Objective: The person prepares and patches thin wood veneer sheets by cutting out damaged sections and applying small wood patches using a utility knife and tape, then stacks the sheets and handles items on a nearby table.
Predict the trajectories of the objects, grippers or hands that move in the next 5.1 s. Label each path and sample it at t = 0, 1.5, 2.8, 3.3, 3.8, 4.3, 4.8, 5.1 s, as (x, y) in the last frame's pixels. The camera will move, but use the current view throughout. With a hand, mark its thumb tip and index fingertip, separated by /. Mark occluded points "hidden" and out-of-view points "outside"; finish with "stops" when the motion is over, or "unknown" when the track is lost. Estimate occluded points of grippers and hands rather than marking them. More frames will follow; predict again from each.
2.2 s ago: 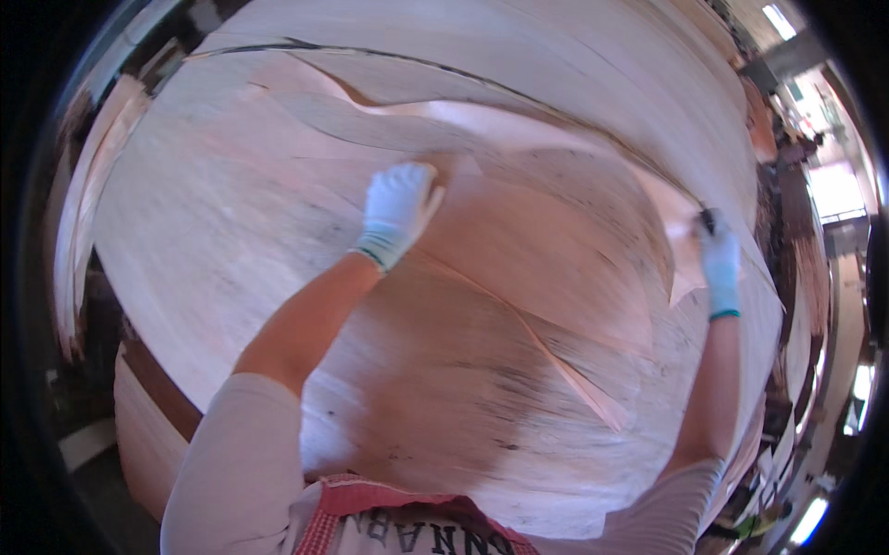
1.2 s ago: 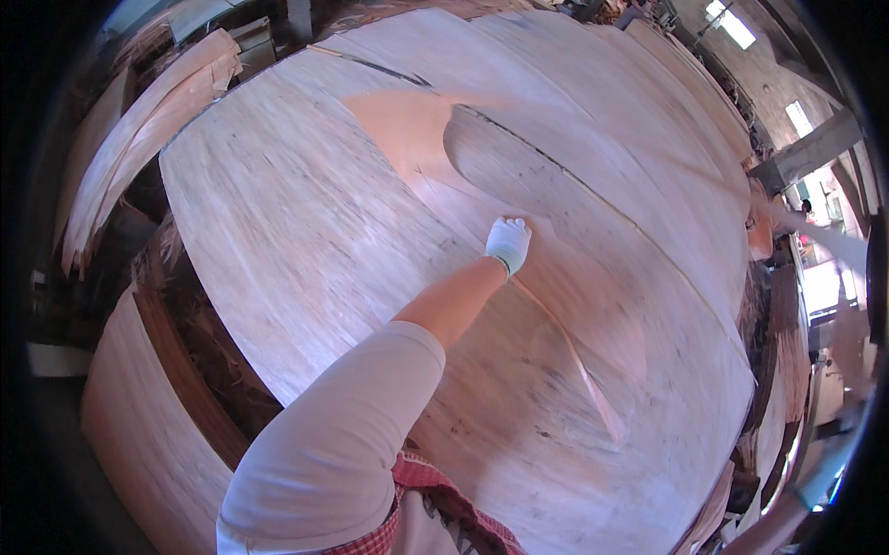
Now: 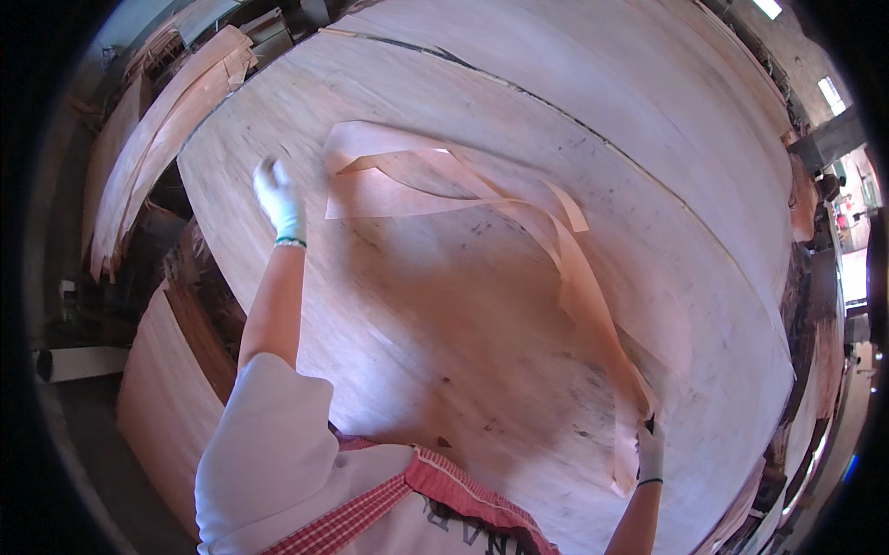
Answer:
black utility knife: (649, 423) (669, 525) (470, 431) (482, 477) (474, 457) (521, 442) (551, 356) (582, 361)
forked curling veneer strip: (403, 187) (439, 372) (440, 377) (447, 380) (434, 366) (461, 357) (463, 280) (476, 306)
left hand: (280, 163)/(271, 157) (434, 442)/(451, 429) (410, 411)/(405, 381) (411, 408)/(409, 378) (401, 417)/(409, 410) (409, 400)/(418, 394) (396, 392)/(408, 381) (404, 270)/(409, 240)
right hand: (641, 421)/(640, 427) (678, 506)/(680, 493) (471, 446)/(483, 441) (476, 481)/(488, 477) (474, 469)/(487, 466) (516, 452)/(531, 443) (539, 363)/(550, 362) (570, 365)/(588, 343)

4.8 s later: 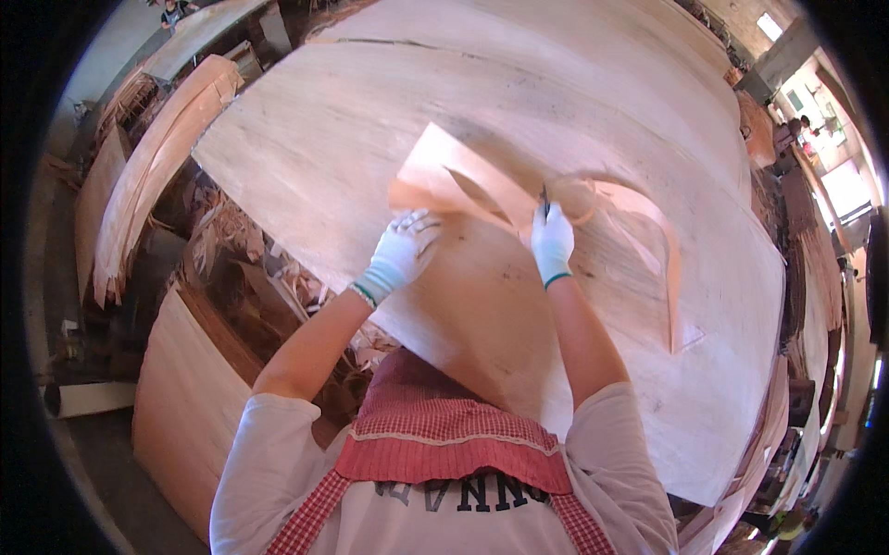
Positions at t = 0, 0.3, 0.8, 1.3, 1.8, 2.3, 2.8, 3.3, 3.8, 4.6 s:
black utility knife: (545, 203) (567, 193) (517, 129) outside outside (430, 228) (430, 354) (485, 349) (568, 365) (548, 302)
forked curling veneer strip: (465, 180) (480, 192) (457, 207) (457, 207) (457, 207) (457, 207) (457, 207) (457, 207) (457, 207) (459, 224)
veneer strip with flared end: (658, 222) (658, 222) (658, 222) (658, 222) (658, 222) (658, 222) (658, 222) (658, 222) (658, 222) (606, 278)
white tape strip: hidden outside outside outside (338, 11) (379, 372) (429, 298) (471, 334) (483, 317) (521, 257)
left hand: (433, 245)/(442, 232) (430, 140)/(430, 125) outside (412, 86)/(423, 87) outside (540, 186)/(559, 186) (440, 264)/(437, 255) (455, 340)/(472, 318) (490, 327)/(506, 305) (447, 264)/(461, 257)
right hand: (537, 207)/(546, 212) (558, 195)/(567, 184) (529, 88)/(521, 98) outside outside (580, 332)/(587, 313) (432, 325)/(429, 331) (482, 343)/(486, 347) (558, 359)/(559, 358) (524, 282)/(536, 276)

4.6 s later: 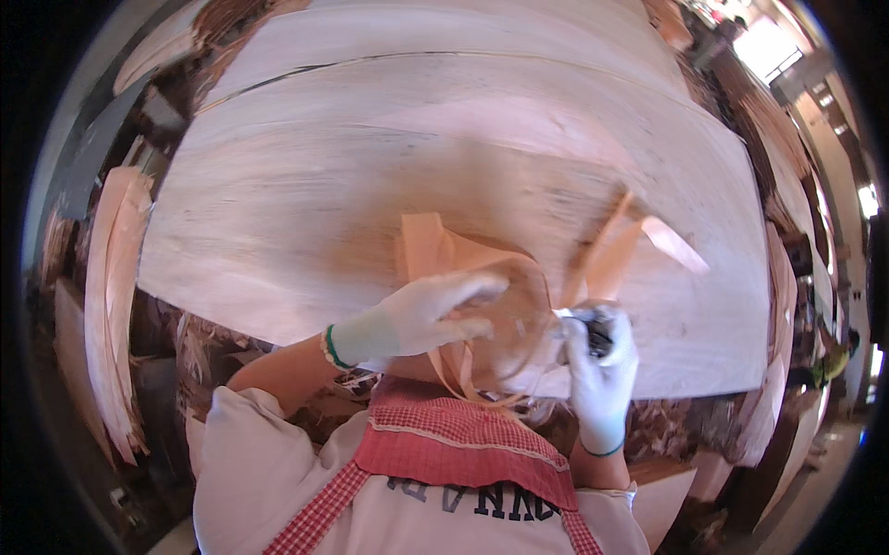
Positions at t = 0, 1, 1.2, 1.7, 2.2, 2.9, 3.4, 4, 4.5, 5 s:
black utility knife: (599, 336) (404, 203) (458, 180) (503, 154) (429, 173) (689, 264) (644, 232) (678, 208) (556, 174) (565, 121)
forked curling veneer strip: (451, 257) (536, 180) stops
veneer strip with flared end: (611, 250) (587, 188) stops
white tape strip: (567, 314) (384, 155) (426, 142) (480, 128) (395, 159) (685, 206) (640, 185) (661, 166) (525, 134) (546, 117)
left hand: (475, 326)/(485, 311) (372, 125)/(369, 118) (383, 132)/(381, 116) (449, 162)/(460, 143) (476, 142)/(484, 125) (652, 206)/(646, 209) (638, 168)/(635, 165) (632, 161)/(629, 154) (518, 114)/(513, 115) (519, 104)/(513, 89)
right hand: (568, 324)/(577, 313) (395, 169)/(400, 176) (438, 157)/(445, 165) (481, 131)/(486, 139) (416, 175)/(427, 176) (691, 224)/(687, 222) (642, 198)/(638, 204) (663, 177)/(662, 183) (540, 151)/(542, 159) (556, 123)/(562, 129)

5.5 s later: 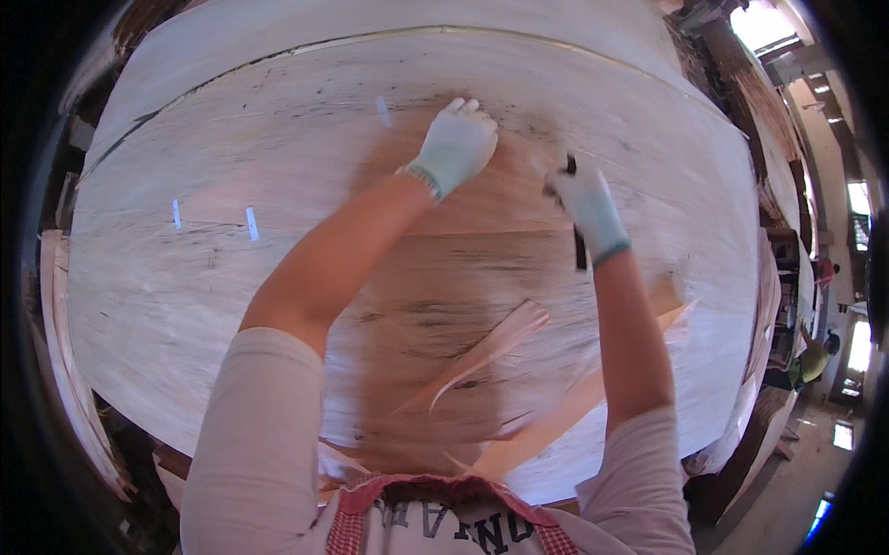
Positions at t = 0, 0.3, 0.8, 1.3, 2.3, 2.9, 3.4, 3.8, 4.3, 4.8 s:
black utility knife: (576, 215) (552, 232) (561, 234) (489, 206) (605, 388) (109, 214) (486, 528) (472, 517) (389, 508) (436, 462)
large pale veneer sheet: (417, 236) (417, 236) (417, 236) (417, 236) (417, 236) (417, 236) (265, 310) (276, 360) (289, 280) (224, 313)
veneer strip with flared end: (576, 402) (576, 402) (576, 402) (576, 402) (573, 366) (85, 312) (78, 354) stops
white tape strip: (545, 169) (538, 240) (543, 243) hidden hidden hidden hidden hidden hidden hidden
left hand: (501, 154)/(503, 133) (527, 254)/(537, 230) (528, 257)/(537, 228) (456, 230)/(466, 201) unknown
right hand: (548, 177)/(557, 179) (542, 238)/(553, 242) (548, 234)/(559, 240) (481, 225)/(496, 228) (623, 331)/(630, 324) (68, 187)/(84, 136) (460, 502)/(459, 500) (463, 506)/(460, 505) (395, 486)/(395, 479) (470, 445)/(462, 448)

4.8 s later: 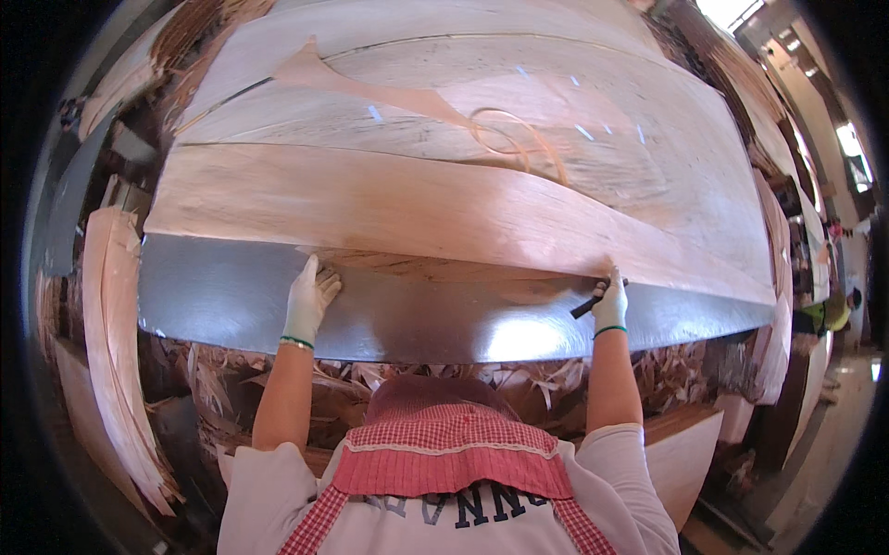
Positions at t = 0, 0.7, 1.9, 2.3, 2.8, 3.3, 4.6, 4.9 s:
black utility knife: (593, 300) (634, 333) (484, 271) (475, 233) (465, 109) (393, 122) (356, 177) (367, 171)
large pale veneer sheet: (458, 160) (436, 208) (334, 238) stops
veneer strip with flared end: (368, 90) (368, 90) (295, 209) (282, 190) (264, 141) (223, 167) (231, 176) (221, 177)
long thin bamboo stick: (431, 37) (431, 37) (364, 157) (372, 112) (386, 111) stops
left hand: (312, 252)/(325, 256) (357, 305)/(362, 299) (228, 226)/(224, 214) (236, 175)/(231, 153) (280, 159)/(280, 144) (226, 192)/(231, 172) (266, 194)/(266, 185) (247, 192)/(243, 187)
right hand: (616, 268)/(611, 274) (652, 303)/(648, 310) (479, 274)/(482, 242) (463, 248)/(468, 228) (435, 99)/(441, 93) (385, 132)/(397, 118) (359, 181)/(355, 168) (356, 172)/(365, 172)

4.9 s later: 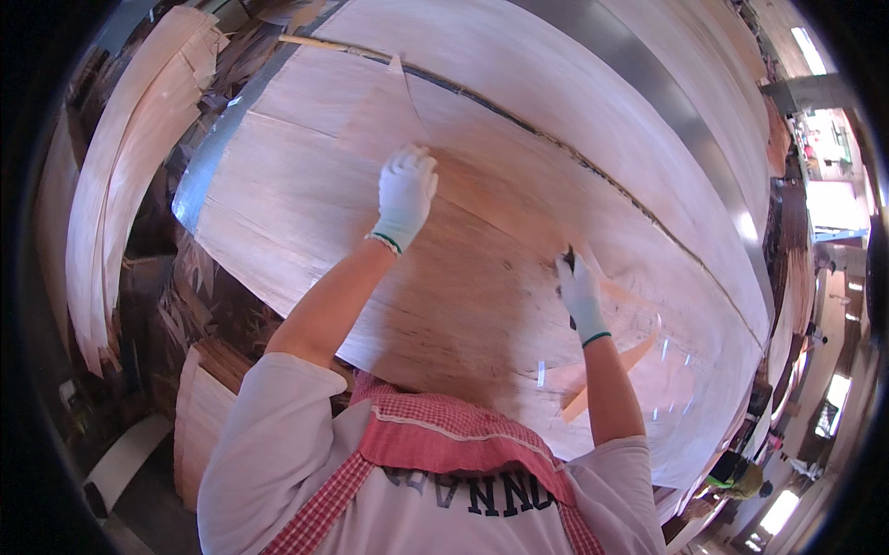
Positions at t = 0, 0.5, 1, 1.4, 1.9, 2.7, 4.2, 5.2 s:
black utility knife: (569, 264) (432, 171) (561, 259) (493, 181) (493, 200) (617, 268) hidden (655, 465)
veneer strip with flared end: (458, 178) (453, 167) (453, 167) (453, 167) (453, 167) (537, 224) (668, 404) hidden
left hand: (436, 175)/(435, 164) (412, 161)/(417, 142) (437, 173)/(426, 150) (435, 178)/(421, 143) (439, 183)/(423, 145) (444, 187)/(445, 184) (605, 389)/(619, 373) (869, 219)/(860, 219)
right hand: (563, 259)/(564, 258) (442, 184)/(449, 185) (566, 270)/(572, 268) (501, 195)/(511, 194) (501, 208)/(510, 205) (618, 278)/(627, 278) (654, 520)/(646, 517) (684, 456)/(674, 451)

